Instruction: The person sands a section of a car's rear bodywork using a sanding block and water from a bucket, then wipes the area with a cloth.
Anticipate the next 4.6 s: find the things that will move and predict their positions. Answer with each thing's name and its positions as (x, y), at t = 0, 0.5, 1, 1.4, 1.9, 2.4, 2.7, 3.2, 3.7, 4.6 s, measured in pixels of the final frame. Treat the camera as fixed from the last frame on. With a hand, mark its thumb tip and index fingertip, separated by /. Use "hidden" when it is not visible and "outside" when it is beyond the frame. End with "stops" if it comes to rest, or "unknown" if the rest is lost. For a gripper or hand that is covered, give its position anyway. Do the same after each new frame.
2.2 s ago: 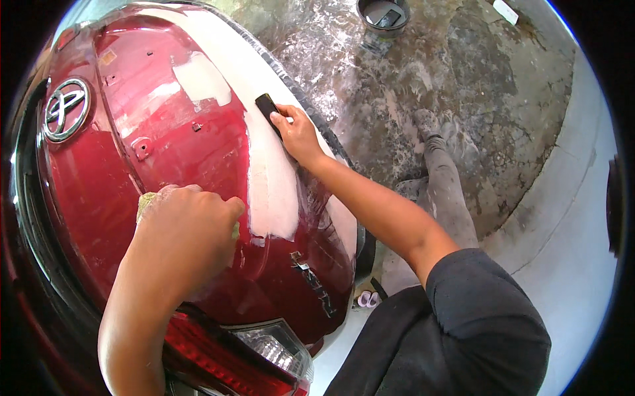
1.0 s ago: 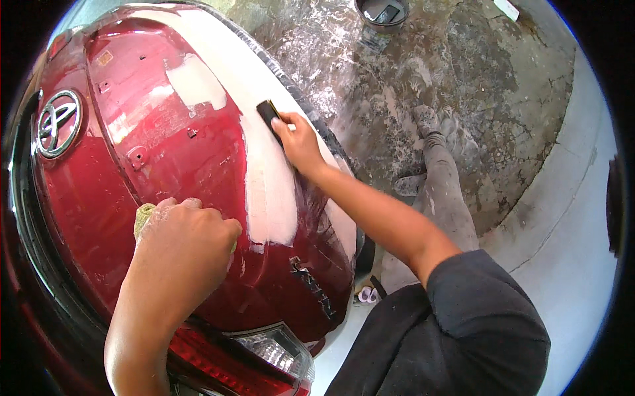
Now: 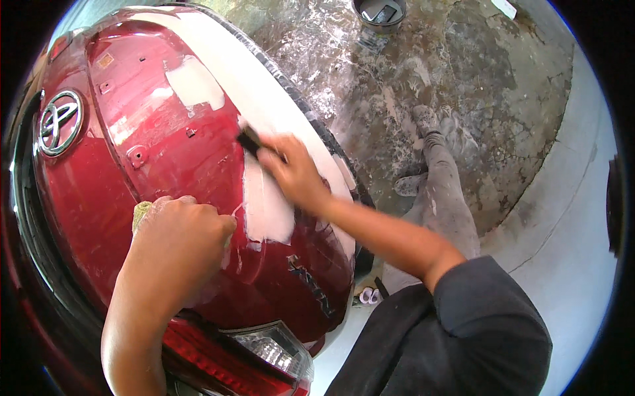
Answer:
sanding block wrapped in black sandpaper: (258, 148) (275, 191) (284, 192) (279, 191) (274, 177) (258, 135) (263, 131) (282, 161) (277, 132) (274, 103)
light green cloth: (144, 214) (146, 209) (146, 206) (137, 210) (138, 211) (140, 212) (141, 212) (137, 213) (138, 210) (139, 195)
left hand: (211, 242)/(221, 229) (212, 235)/(217, 226) (217, 241)/(216, 229) (208, 217)/(212, 207) (209, 218)/(209, 212) (213, 222)/(219, 206) (210, 224)/(220, 203) (209, 223)/(215, 208) (210, 223)/(222, 202) (209, 218)/(225, 190)
right hand: (267, 159)/(268, 140) (270, 192)/(271, 170) (283, 199)/(283, 177) (278, 195)/(278, 170) (272, 179)/(269, 159) (260, 134)/(262, 120) (271, 135)/(272, 123) (283, 154)/(283, 141) (282, 129)/(282, 119) (280, 112)/(280, 103)

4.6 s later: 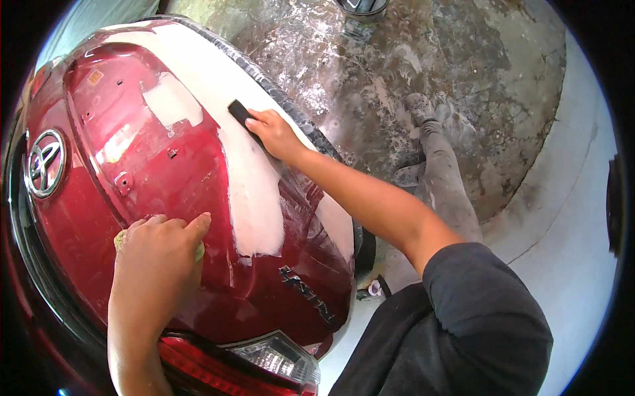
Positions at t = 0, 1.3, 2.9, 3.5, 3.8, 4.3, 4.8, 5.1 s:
sanding block wrapped in black sandpaper: (245, 119) (253, 151) (166, 200) (160, 211) (161, 178) (155, 157) (160, 159) (164, 156)
light green cloth: (123, 241) (137, 258) (156, 282) (148, 248) (153, 222) (149, 224) (151, 222) (152, 213)
left hand: (189, 252)/(200, 222) (166, 252)/(170, 214) (187, 264)/(136, 220) (179, 227)/(152, 197) (178, 215)/(153, 185) (167, 195)/(149, 170) (169, 194)/(150, 165) (171, 188)/(151, 161)
right hand: (252, 127)/(252, 117) (260, 159)/(256, 143) (187, 241)/(165, 182) (224, 147)/(235, 123) (233, 198)/(243, 154) (258, 278)/(249, 221) (274, 277)/(255, 228) (255, 238)/(245, 188)

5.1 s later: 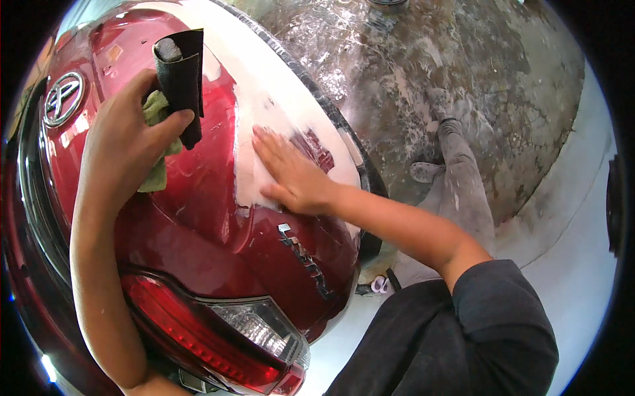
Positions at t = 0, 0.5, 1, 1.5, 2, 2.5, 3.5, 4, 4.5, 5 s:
sanding block wrapped in black sandpaper: (182, 84) (185, 90) (190, 89) (205, 86) (201, 49) (305, 128) (284, 190) (291, 198) (268, 172) (276, 199)
light green cloth: (158, 139) (161, 145) (163, 143) (176, 144) (170, 117) (163, 146) (151, 237) (150, 236) (154, 229) (158, 233)
left hand: (182, 113)/(168, 89) (183, 124)/(173, 94) (183, 128)/(174, 98) (191, 128)/(187, 96) (189, 108)/(178, 71) (203, 148)/(182, 126) (216, 237)/(216, 231) (220, 241)/(215, 239) (227, 236)/(220, 237) (224, 248)/(227, 245)
right hand: (261, 192)/(257, 140) (302, 264)/(284, 211) (253, 171)/(252, 126) (282, 243)/(265, 186) (202, 117)/(202, 34) (305, 145)/(297, 118) (290, 201)/(283, 171) (290, 201)/(284, 172) (275, 192)/(265, 163) (279, 207)/(265, 180)

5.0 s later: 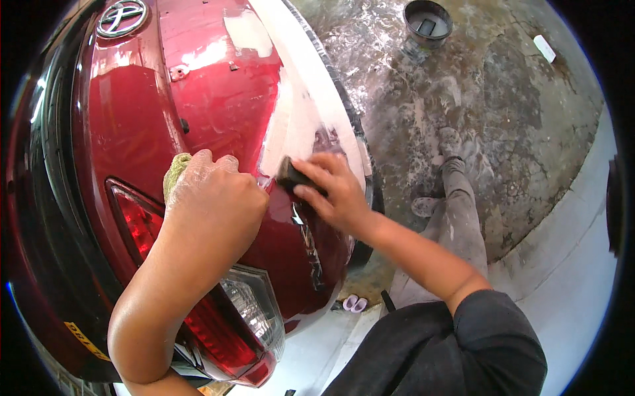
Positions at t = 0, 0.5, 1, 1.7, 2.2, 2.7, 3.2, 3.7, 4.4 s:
sanding block wrapped in black sandpaper: (298, 177) (288, 162) (296, 154) (299, 129) (298, 180) (312, 173) (291, 121) (298, 134) (304, 95)
light green cloth: (178, 172) (179, 172) (180, 171) (177, 166) (166, 182) (174, 174) (168, 179) (166, 173) (170, 166)
left hand: (241, 206)/(243, 204) (241, 207)/(244, 203) (241, 207)/(245, 204) (244, 201)/(243, 198) (242, 205)/(244, 199) (240, 205)/(243, 201) (244, 201)/(245, 198) (237, 197)/(253, 179) (242, 192)/(260, 165)
right hand: (297, 186)/(293, 156) (295, 183)/(290, 153) (300, 169)/(297, 139) (296, 154)/(297, 126) (308, 177)/(309, 152) (309, 179)/(310, 150) (302, 141)/(303, 114) (301, 150)/(303, 124) (301, 113)/(303, 96)

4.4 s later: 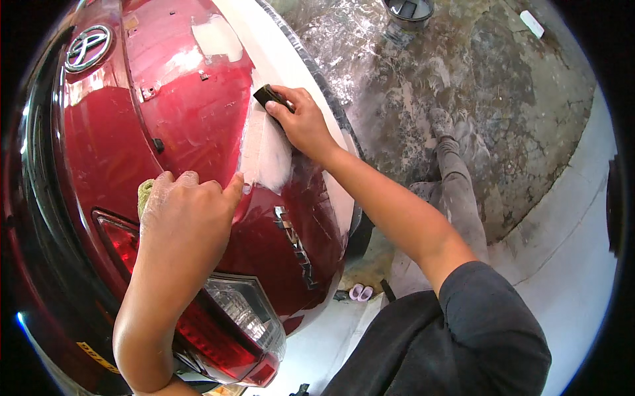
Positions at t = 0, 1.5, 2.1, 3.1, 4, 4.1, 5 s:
sanding block wrapped in black sandpaper: (273, 100) (292, 122) (294, 171) (289, 123) (293, 183) (294, 157) (405, 118)
light green cloth: (147, 195) (150, 193) (144, 201) (144, 204) (145, 208) (145, 204) (206, 201)
left hand: (217, 210)/(232, 181) (217, 206)/(230, 185) (211, 226)/(221, 195) (212, 236)/(230, 194) (218, 213)/(226, 193) (219, 212)/(227, 191) (225, 206)/(201, 166)
right hand: (271, 119)/(272, 101) (287, 136)/(286, 117) (291, 177)/(290, 154) (286, 137)/(289, 119) (291, 179)/(292, 156) (291, 165)/(293, 142) (401, 116)/(401, 110)

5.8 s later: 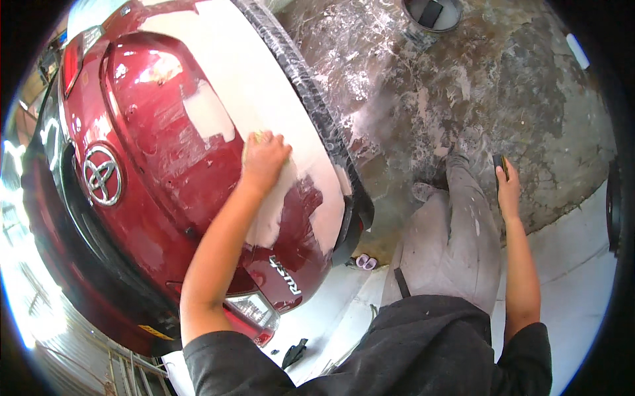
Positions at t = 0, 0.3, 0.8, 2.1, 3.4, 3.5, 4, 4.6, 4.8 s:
sanding block wrapped in black sandpaper: (500, 166) (524, 193) (486, 165) (484, 148) (511, 190) (510, 187) (488, 176) (455, 161) (426, 157)
light green cloth: (258, 144) (197, 59) (317, 153) (490, 131) (521, 177) (521, 175) (494, 160) (451, 140) (418, 138)
left hand: (277, 156)/(282, 149) (217, 64)/(224, 51) (317, 157)/(321, 143) (222, 57)/(197, 37) (277, 148)/(257, 119) (283, 162)/(263, 131) (313, 218)/(290, 193) (293, 213)/(258, 201) (311, 190)/(281, 175)
right hand: (501, 167)/(506, 158) (522, 188)/(526, 181) (481, 173)/(489, 146) (486, 151)/(506, 138) (515, 195)/(534, 179) (514, 193)/(534, 177) unknown

